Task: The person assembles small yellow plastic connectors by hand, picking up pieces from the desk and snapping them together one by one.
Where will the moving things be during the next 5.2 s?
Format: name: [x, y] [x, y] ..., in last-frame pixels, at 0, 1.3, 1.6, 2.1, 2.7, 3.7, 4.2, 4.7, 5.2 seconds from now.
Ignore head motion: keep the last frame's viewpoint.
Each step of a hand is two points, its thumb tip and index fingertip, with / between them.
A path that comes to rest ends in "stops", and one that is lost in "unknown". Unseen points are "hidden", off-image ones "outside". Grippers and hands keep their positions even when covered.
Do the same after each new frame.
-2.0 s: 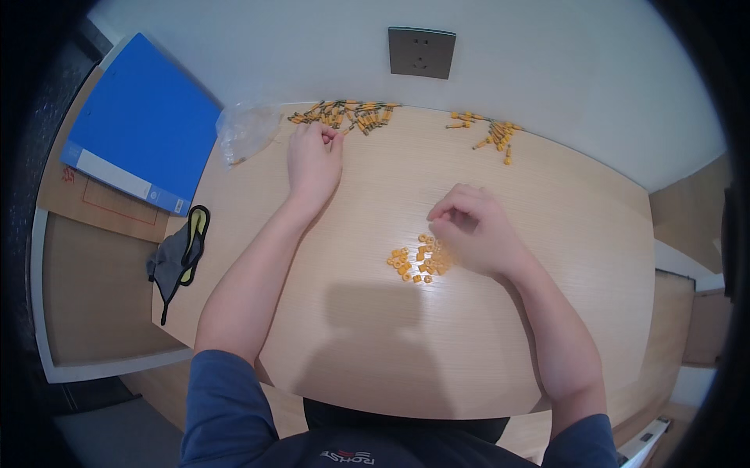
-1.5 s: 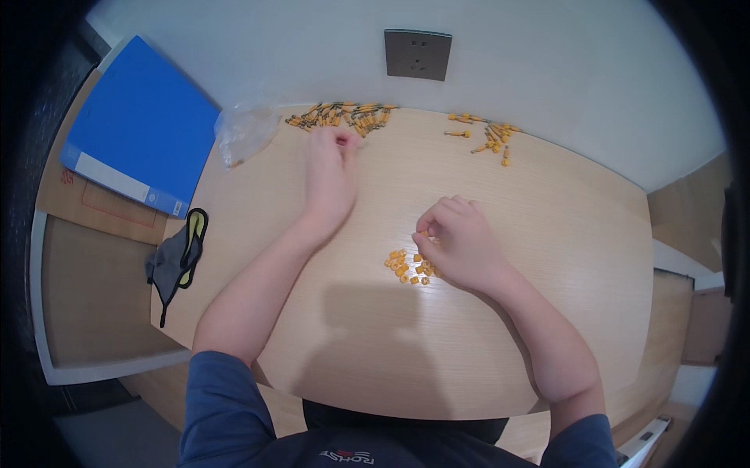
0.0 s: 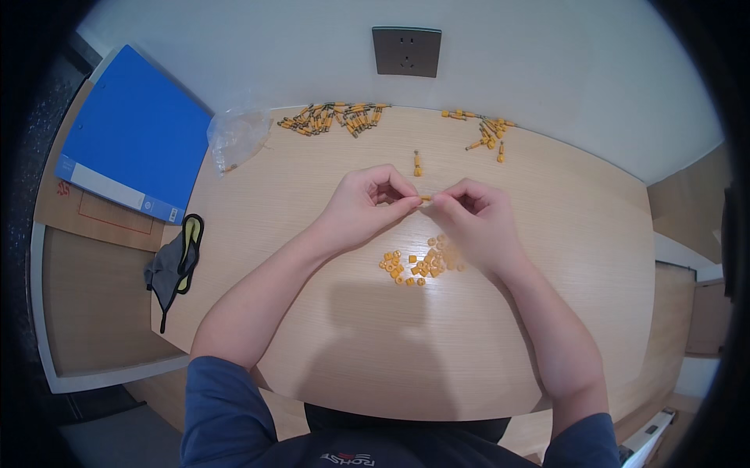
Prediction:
yellow connector with cap: [417, 164] [417, 164] [417, 164] [417, 164] [417, 164] [395, 163] [384, 160] [424, 195] [434, 193]
yellow metal-tipped connector pin: [422, 199] [426, 200] [424, 197] [423, 196] [420, 200] [424, 196] [457, 126] stops
yellow plastic cap: [432, 200] [441, 201] [440, 197] [439, 194] [435, 206] [423, 208] [454, 132] stops
left hand: [414, 204]/[412, 200] [416, 204]/[412, 200] [414, 204]/[411, 200] [412, 204]/[410, 202] [413, 201]/[413, 197] [384, 179]/[392, 168] [376, 174]/[383, 166] [410, 193]/[416, 188] [413, 197]/[420, 193]
right hand: [436, 196]/[437, 205] [439, 196]/[443, 210] [441, 179]/[440, 198] [436, 193]/[435, 198] [429, 209]/[424, 203] [430, 210]/[428, 206] [444, 195]/[444, 182] [435, 201]/[435, 187] [436, 206]/[435, 194]

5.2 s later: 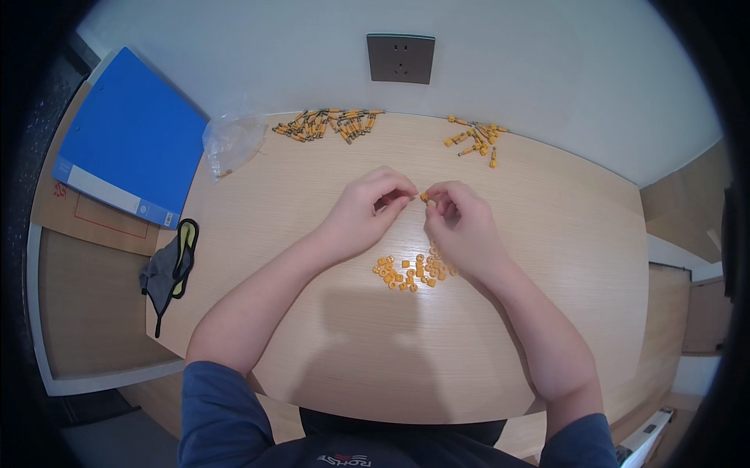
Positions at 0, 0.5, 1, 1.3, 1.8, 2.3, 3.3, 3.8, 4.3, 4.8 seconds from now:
yellow connector with cap: [427, 199] [397, 229] [398, 223] [442, 134] [442, 134] [442, 134] hidden hidden hidden hidden
yellow metal-tipped connector pin: hidden hidden hidden hidden hidden [344, 134] [368, 152] [401, 180] [403, 195] [418, 203]
left hand: [406, 203]/[413, 199] [378, 178]/[386, 176] [376, 174]/[380, 175] [372, 173]/[377, 172] [348, 158]/[351, 148] [346, 162]/[352, 142] [368, 161]/[367, 147] [394, 176]/[401, 188] [401, 192]/[399, 194] [413, 211]/[410, 205]
right hand: [429, 212]/[427, 200] [416, 232]/[416, 227] [417, 222]/[422, 221] [436, 198]/[442, 202] [440, 221]/[437, 221] [466, 243]/[448, 234] [426, 214]/[433, 212] [424, 214]/[433, 212] [424, 216]/[431, 212] [426, 209]/[427, 198]

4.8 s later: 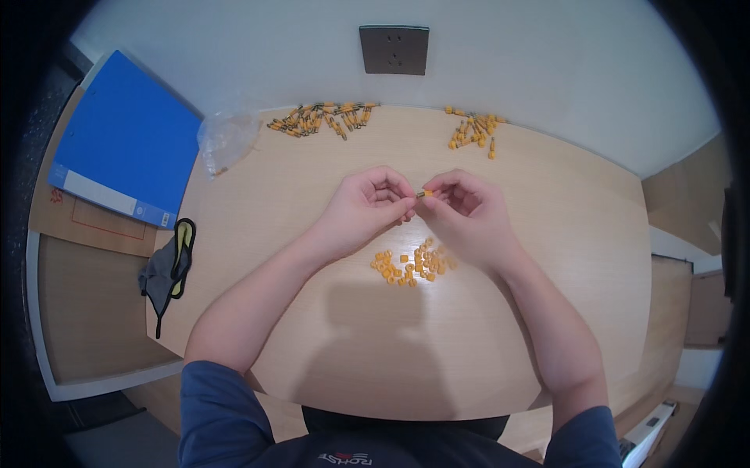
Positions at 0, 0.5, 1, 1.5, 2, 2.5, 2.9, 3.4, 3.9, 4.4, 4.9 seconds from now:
left hand: [411, 204]/[407, 198] [411, 203]/[413, 198] [411, 203]/[411, 197] [410, 199]/[407, 193] [412, 202]/[411, 193] [410, 201]/[408, 191] [411, 203]/[409, 195] [412, 203]/[410, 197] [414, 204]/[411, 196] [412, 206]/[412, 197] [386, 174]/[386, 164]
right hand: [424, 201]/[425, 191] [431, 207]/[435, 205] [435, 191]/[443, 163] [430, 201]/[439, 161] [430, 195]/[435, 170] [424, 199]/[428, 205] [423, 195]/[429, 198] [422, 199]/[426, 207] [422, 198]/[420, 204] [424, 205]/[426, 205] [433, 197]/[434, 186]

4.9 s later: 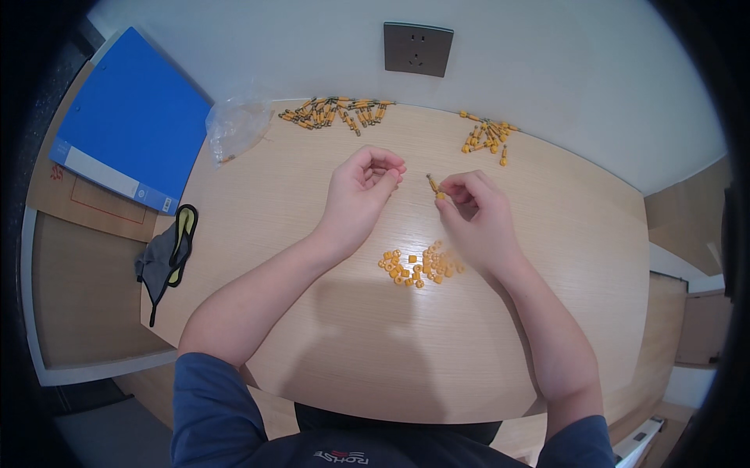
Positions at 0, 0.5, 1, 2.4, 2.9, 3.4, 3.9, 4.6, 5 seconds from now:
yellow metal-tipped connector pin: [434, 185] [407, 217] [462, 124] hidden hidden hidden hidden hidden hidden
yellow plastic cap: [441, 195] [415, 228] hidden hidden hidden hidden hidden hidden hidden
yellow metal-tipped connector pin: [354, 126] [354, 126] [354, 126] [359, 128] [365, 149] [418, 189] [427, 197] stops
yellow plastic cap: hidden hidden hidden [434, 227] [450, 192] [439, 195] stops
left hand: [398, 173]/[399, 163] [395, 175]/[398, 167] [393, 173]/[396, 165] [358, 150]/[367, 139] [362, 154]/[366, 147] [413, 191]/[415, 178] [420, 203]/[421, 199] [422, 206]/[419, 201] [426, 208]/[425, 204]
right hand: [443, 199]/[445, 188] [426, 232]/[418, 228] [455, 188]/[447, 188] [434, 238]/[433, 231] [446, 197]/[444, 193] [437, 198]/[436, 193] [437, 202]/[435, 192] [440, 192]/[447, 175] [443, 195]/[442, 197]

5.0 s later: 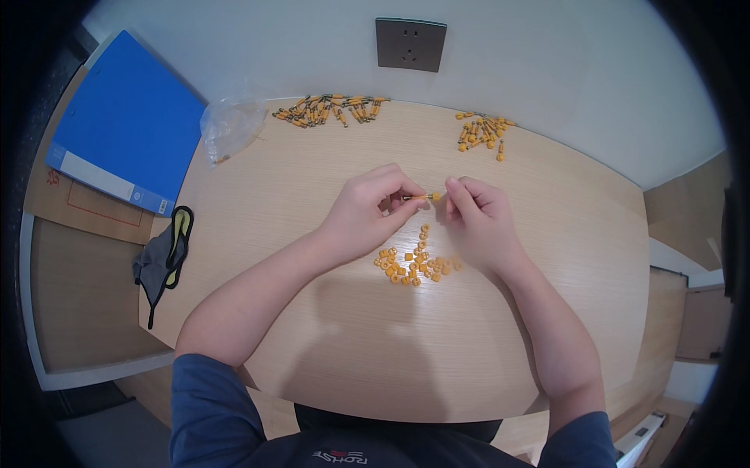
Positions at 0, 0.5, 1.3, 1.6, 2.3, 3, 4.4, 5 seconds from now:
yellow metal-tipped connector pin: [418, 198] [416, 194] [420, 209] [414, 195] [412, 212] hidden hidden hidden
yellow plastic cap: [436, 197] [432, 192] [434, 210] [430, 196] [426, 208] hidden hidden hidden
yellow metal-tipped connector pin: hidden [339, 118] [339, 118] [339, 118] [339, 118] [339, 118] [356, 141] [420, 198]
yellow plastic cap: [425, 228] [425, 228] [425, 228] [425, 228] [425, 228] [425, 228] [418, 228] [436, 195]
left hand: [421, 205]/[420, 201] [417, 203]/[412, 199] [418, 214]/[417, 209] [416, 203]/[415, 195] [395, 176]/[398, 172] [375, 160]/[376, 156] [349, 151]/[356, 140] [414, 203]/[419, 192]
right hand: [438, 192]/[437, 193] [428, 196]/[431, 203] [429, 197]/[441, 229] [428, 197]/[426, 199] [427, 212]/[425, 207] [436, 195]/[447, 204] [421, 237]/[420, 227] [429, 204]/[432, 196]

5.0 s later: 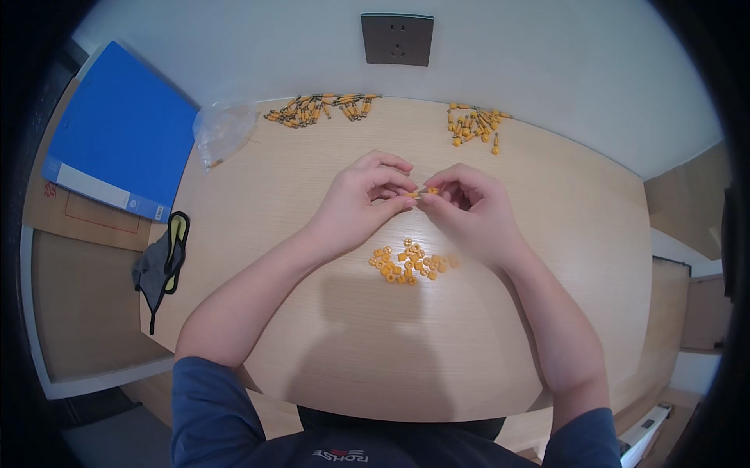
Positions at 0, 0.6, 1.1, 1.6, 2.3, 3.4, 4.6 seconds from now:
yellow metal-tipped connector pin: [414, 194] [413, 200] [414, 194] [413, 194] [412, 205] [404, 218] [436, 107]
yellow plastic cap: [431, 191] [426, 199] [432, 192] [429, 191] [425, 204] [417, 215] [429, 112]
left hand: [410, 200]/[414, 188] [416, 206]/[414, 204] [415, 201]/[413, 198] [415, 203]/[411, 200] [416, 207]/[410, 206] [387, 168]/[389, 164] [347, 150]/[359, 126]
right hand: [425, 200]/[428, 192] [423, 203]/[426, 205] [436, 190]/[443, 162] [429, 193]/[435, 205] [426, 202]/[432, 211] [420, 213]/[423, 207] [427, 245]/[417, 233]

